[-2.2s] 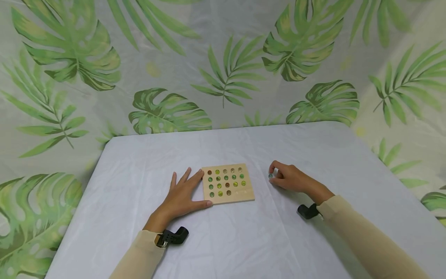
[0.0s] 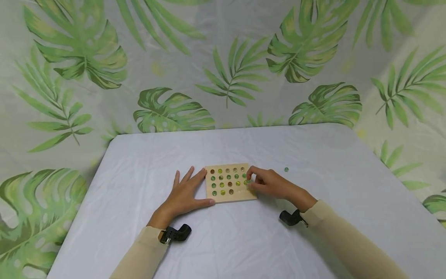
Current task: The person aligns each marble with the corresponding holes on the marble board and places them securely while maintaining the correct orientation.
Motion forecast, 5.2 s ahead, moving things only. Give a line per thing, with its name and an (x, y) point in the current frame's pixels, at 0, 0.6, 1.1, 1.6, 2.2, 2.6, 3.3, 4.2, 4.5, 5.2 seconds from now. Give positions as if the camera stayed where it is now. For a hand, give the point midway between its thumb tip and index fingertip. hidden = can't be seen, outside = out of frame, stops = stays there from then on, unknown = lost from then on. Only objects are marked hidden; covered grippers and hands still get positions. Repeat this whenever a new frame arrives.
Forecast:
blue-green glass marble: (249, 182) (242, 187) (240, 189) stops
right hand: (251, 183) (243, 188) (243, 190) (242, 191) (243, 191) (251, 183) (271, 171) (288, 168) stops

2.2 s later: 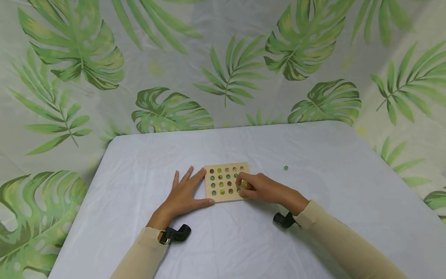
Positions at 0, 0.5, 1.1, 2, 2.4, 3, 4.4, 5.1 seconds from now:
right hand: (242, 190) (250, 182) (270, 170) (287, 167) stops

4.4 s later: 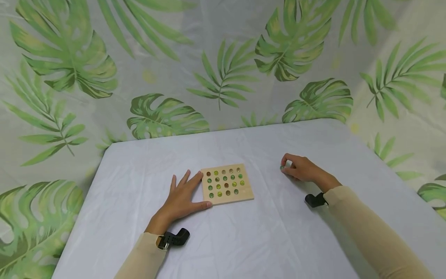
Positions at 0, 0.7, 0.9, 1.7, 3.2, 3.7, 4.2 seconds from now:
green glass marble: (282, 167) (283, 167) (282, 168) (262, 176) (244, 188) stops
right hand: (285, 168) (285, 168) (284, 169) (264, 177) (247, 190) stops

